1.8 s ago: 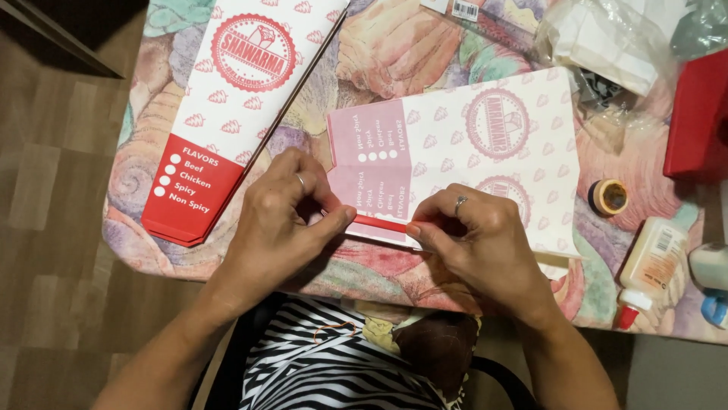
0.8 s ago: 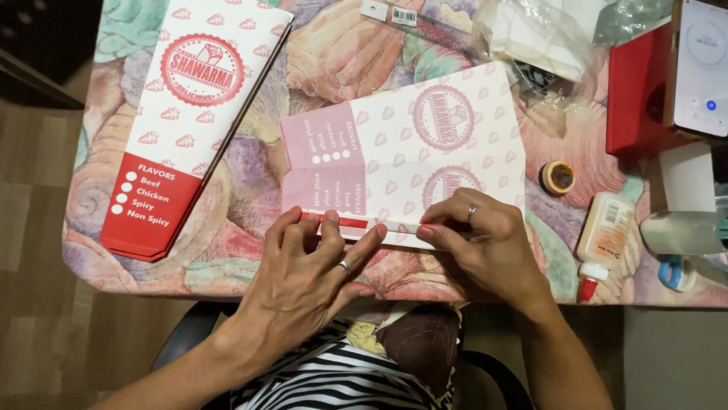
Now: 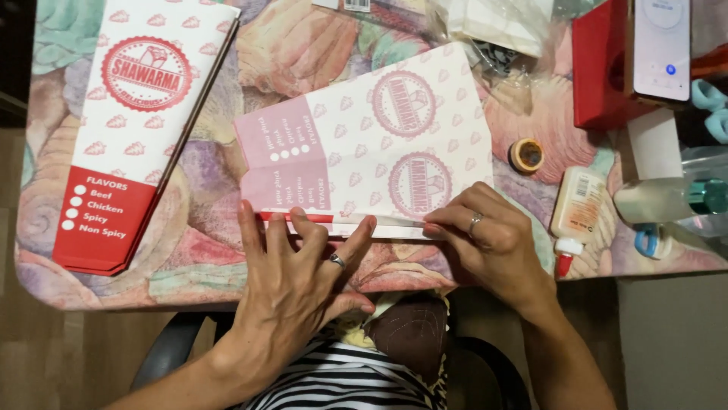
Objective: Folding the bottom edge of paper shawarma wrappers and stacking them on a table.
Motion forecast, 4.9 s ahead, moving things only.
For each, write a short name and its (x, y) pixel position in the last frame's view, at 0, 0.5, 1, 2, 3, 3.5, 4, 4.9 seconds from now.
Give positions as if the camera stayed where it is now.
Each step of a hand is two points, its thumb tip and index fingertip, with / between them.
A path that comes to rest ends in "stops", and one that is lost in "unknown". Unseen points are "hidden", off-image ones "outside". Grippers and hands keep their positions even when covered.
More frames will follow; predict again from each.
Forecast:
red and white paper shawarma wrapper: (369, 148) (368, 147) (370, 145) (366, 147) (361, 146) (356, 150) (352, 151) (358, 154)
small round cream-colored jar: (527, 155) (527, 155) (527, 155) (509, 172) (431, 220) (401, 220) (368, 217) (312, 213)
left hand: (375, 309)/(375, 218) (384, 309)/(386, 214) (383, 309)/(386, 218) (379, 304)/(379, 214) (379, 298)/(377, 211) (383, 294)/(353, 213) (382, 286)/(326, 205) (341, 234)/(337, 222)
right hand: (423, 229)/(428, 216) (419, 222)/(425, 215) (449, 224)/(458, 218) (496, 183)/(514, 169) (426, 235)/(431, 223) (396, 243)/(403, 226) (366, 244)/(387, 183) (377, 231)/(375, 216)

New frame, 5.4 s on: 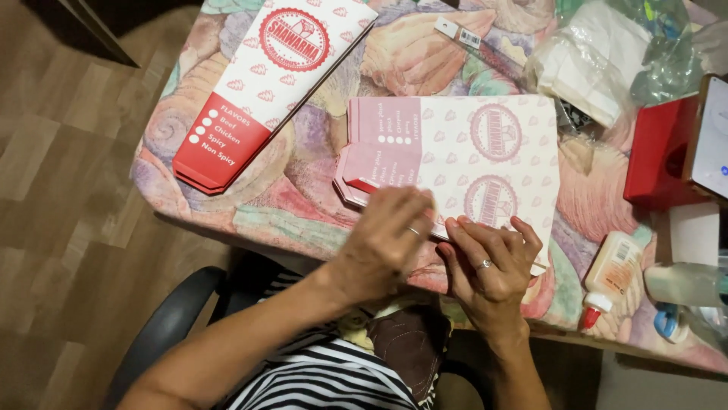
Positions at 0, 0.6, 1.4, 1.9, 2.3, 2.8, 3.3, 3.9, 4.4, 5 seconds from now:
red and white paper shawarma wrapper: (453, 166) (455, 164) (458, 150) (449, 159) (457, 168) (462, 171) (462, 173) (463, 179) stops
left hand: (437, 221)/(432, 220) (324, 180)/(335, 148) (433, 253)/(442, 199) (436, 256)/(437, 196) (434, 257)/(435, 198) (399, 172)/(394, 173) (395, 175)/(383, 181) (378, 174)/(384, 179) (398, 178)/(388, 179) (400, 184)/(393, 195)
right hand: (441, 239)/(449, 223) (449, 228)/(450, 221) (447, 206)/(454, 202) (478, 92)/(482, 90) (451, 206)/(460, 194) (451, 201)/(452, 202) (484, 217)/(483, 219) (510, 238)/(511, 232) (522, 244)/(519, 236) (531, 246)/(498, 234)

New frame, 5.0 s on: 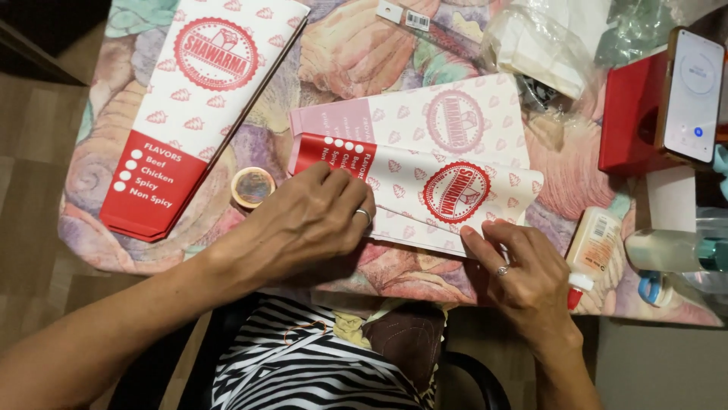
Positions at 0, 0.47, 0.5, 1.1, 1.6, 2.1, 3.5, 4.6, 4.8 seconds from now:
red and white paper shawarma wrapper: (416, 183) (413, 184) (413, 185) (419, 175) (411, 185) (414, 185) (439, 182) (419, 183) (424, 184)
small round cream-colored jar: (253, 188) (253, 188) (253, 188) (253, 188) (253, 188) (253, 188) hidden hidden (296, 135)
left hand: (352, 198)/(348, 210) (361, 209)/(359, 193) (365, 212)/(364, 185) (393, 256)/(386, 213) (374, 228)/(390, 192) (351, 208)/(353, 209) (408, 312)/(402, 218) (409, 300)/(407, 214) (405, 304)/(414, 221)
right hand: (502, 238)/(466, 232) (484, 244)/(460, 237) (490, 245)/(459, 237) (327, 195)/(311, 177) (469, 251)/(469, 235) (478, 245)/(477, 235) (274, 185)/(252, 167) (362, 169)/(350, 147) (304, 152)/(288, 130)

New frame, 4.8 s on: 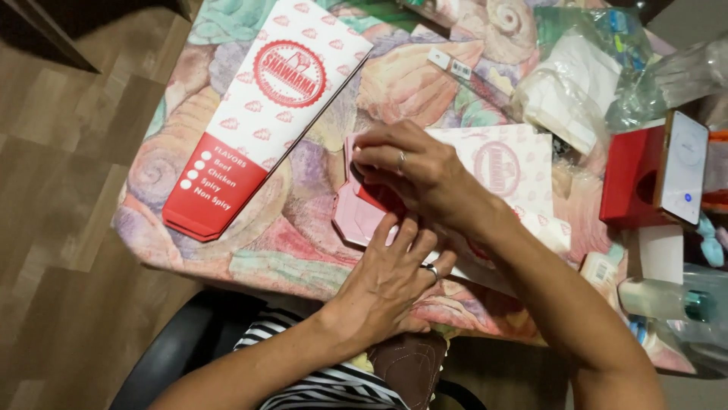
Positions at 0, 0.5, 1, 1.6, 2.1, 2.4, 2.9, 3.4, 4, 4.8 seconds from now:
red and white paper shawarma wrapper: (457, 216) (435, 212) (432, 211) (430, 216) (437, 216) (434, 214) (449, 211) (278, 120) stops
red and white paper shawarma wrapper: (469, 159) (469, 159) (469, 159) (469, 159) (469, 159) (469, 159) (469, 159) (469, 159) (469, 159) (453, 201)
small round cream-colored jar: (359, 159) (502, 216) (447, 187) (338, 164) (561, 229) (568, 230) (565, 224) stops
left hand: (428, 329)/(448, 250) (416, 329)/(437, 241) (415, 329)/(433, 239) (415, 325)/(433, 241) (406, 273)/(437, 243) (413, 240)/(410, 257) (423, 201)/(447, 189) (299, 143)/(212, 119) (346, 265)/(350, 163) (357, 253)/(363, 177)
right hand: (365, 175)/(356, 155) (502, 235)/(503, 214) (459, 210)/(446, 189) (344, 178)/(334, 165) (558, 239)/(558, 225) (566, 244)/(568, 221) (564, 269)/(578, 258) (493, 292)/(506, 280) (504, 312)/(543, 269) (507, 301)/(531, 285)

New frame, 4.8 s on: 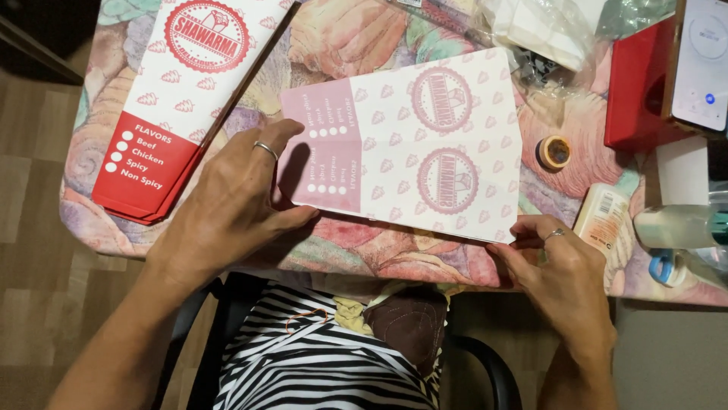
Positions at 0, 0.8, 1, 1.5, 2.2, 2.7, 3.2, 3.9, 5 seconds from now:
left hand: (312, 215)/(296, 131) (319, 211)/(294, 176) (318, 210)/(293, 181) (321, 210)/(295, 186) (319, 210)/(299, 178) (321, 204)/(301, 184) (302, 192)/(297, 185) (307, 198)/(295, 186) (306, 181)/(294, 182)
right hand: (494, 248)/(519, 227) (493, 249)/(518, 230) (495, 249)/(518, 231) (420, 234)/(434, 212) (397, 224)/(400, 209) (397, 207)/(406, 206) (375, 218)/(385, 207) (376, 217)/(382, 202) (380, 206)/(384, 204)

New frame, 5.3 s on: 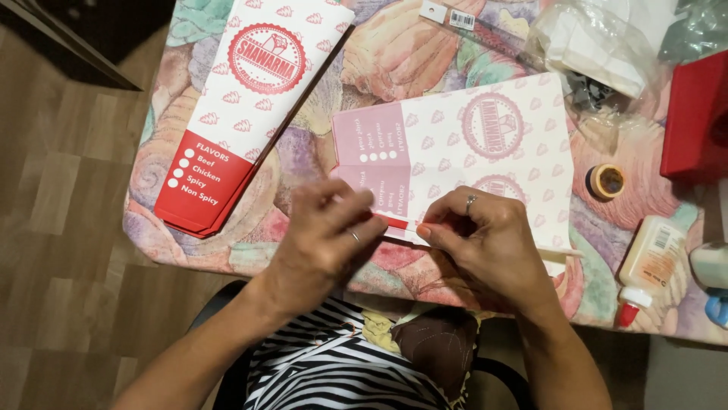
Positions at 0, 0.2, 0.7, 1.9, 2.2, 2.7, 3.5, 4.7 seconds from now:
small round cream-colored jar: (605, 181) (605, 181) (605, 181) (605, 181) (605, 181) (605, 181) (600, 193) (462, 244)
left hand: (389, 233)/(376, 225) (374, 241)/(381, 228) (406, 290)/(424, 234) (413, 326)/(467, 242) (421, 322)/(465, 238) (417, 320)/(458, 236) (412, 292)/(458, 233) (416, 314)/(458, 229)
right hand: (420, 230)/(427, 225) (430, 229)/(444, 229) (475, 248)/(482, 242) (513, 259)/(522, 248) (507, 250)/(519, 249) (522, 251)/(540, 252) (592, 208)/(615, 190) (463, 266)/(470, 242)

